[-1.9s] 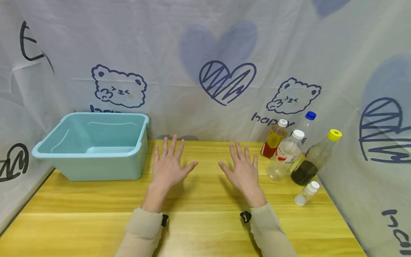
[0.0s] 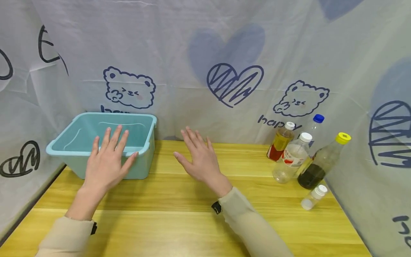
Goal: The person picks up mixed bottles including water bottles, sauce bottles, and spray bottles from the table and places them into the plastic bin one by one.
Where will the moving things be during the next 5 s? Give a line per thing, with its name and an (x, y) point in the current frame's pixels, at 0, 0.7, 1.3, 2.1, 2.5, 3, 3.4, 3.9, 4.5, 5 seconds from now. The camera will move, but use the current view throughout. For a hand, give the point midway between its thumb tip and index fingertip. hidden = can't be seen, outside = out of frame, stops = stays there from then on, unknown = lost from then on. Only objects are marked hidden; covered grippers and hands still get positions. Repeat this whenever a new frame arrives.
light blue plastic bin: (106, 145) (106, 145) (106, 145) (108, 146) (118, 146) (134, 148) (151, 149) (171, 151) (191, 153) (205, 155)
left hand: (135, 141) (98, 140) (75, 139) (73, 140) (82, 141) (101, 143) (119, 144) (140, 145) (159, 149) (174, 152)
right hand: (179, 141) (153, 139) (141, 140) (143, 141) (151, 143) (168, 145) (186, 147) (205, 149) (225, 151) unknown

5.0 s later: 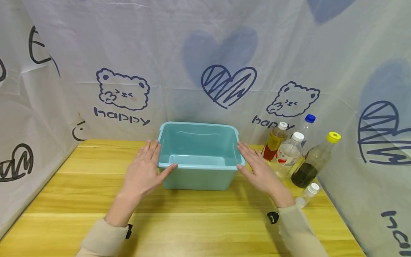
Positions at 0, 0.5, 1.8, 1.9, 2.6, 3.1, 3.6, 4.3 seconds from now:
small clear bottle with white cap: (308, 195) (308, 195) (308, 195) (308, 195) (308, 195) (307, 194) (306, 194) (302, 188)

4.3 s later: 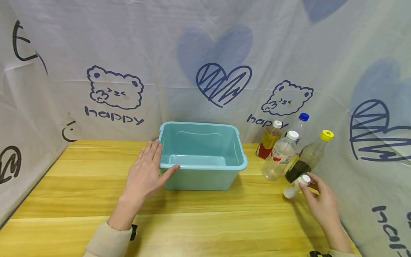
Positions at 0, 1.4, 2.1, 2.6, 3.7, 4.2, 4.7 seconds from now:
small clear bottle with white cap: (297, 186) (280, 166) (274, 153) (264, 140) (226, 125) (209, 122) (195, 125)
right hand: (298, 175) (284, 155) (279, 142) (268, 130) (227, 115) (208, 112) (195, 117)

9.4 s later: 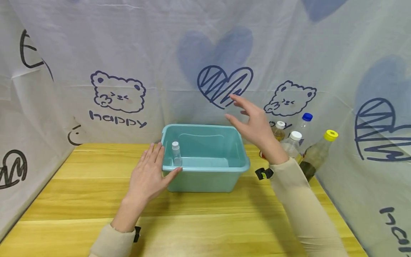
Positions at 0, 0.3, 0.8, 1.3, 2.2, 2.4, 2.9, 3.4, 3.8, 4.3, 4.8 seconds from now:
clear water bottle with red and white label: (286, 153) (286, 153) (286, 153) (286, 153) (286, 153) (284, 156) (283, 155) (283, 153) (282, 149) (283, 138) (282, 129)
right hand: (226, 108) (242, 110) (275, 118) (298, 133) (287, 145) (286, 146) (286, 147) (288, 146) (289, 143) (291, 134) (293, 125)

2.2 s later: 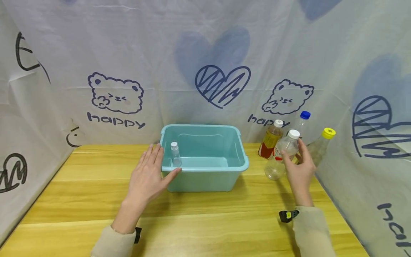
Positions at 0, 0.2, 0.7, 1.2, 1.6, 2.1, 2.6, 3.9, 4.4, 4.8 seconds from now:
clear water bottle with red and white label: (282, 155) (282, 154) (281, 154) (280, 152) (280, 148) (281, 137) (279, 129) (240, 113) (220, 120) (207, 128)
right hand: (285, 143) (284, 145) (284, 145) (286, 144) (288, 141) (290, 133) (291, 124) (249, 110) (228, 114) (213, 120)

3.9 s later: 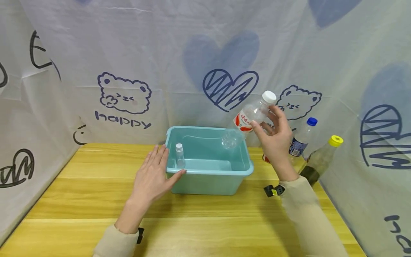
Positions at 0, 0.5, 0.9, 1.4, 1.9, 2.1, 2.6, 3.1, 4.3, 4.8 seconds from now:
clear water bottle with red and white label: (249, 119) (227, 125) (214, 132) (203, 141) (198, 145) (199, 146) (196, 145) stops
right hand: (256, 114) (234, 118) (219, 123) (206, 131) (203, 137) (203, 137) (201, 135) (201, 133) (223, 130) (242, 135)

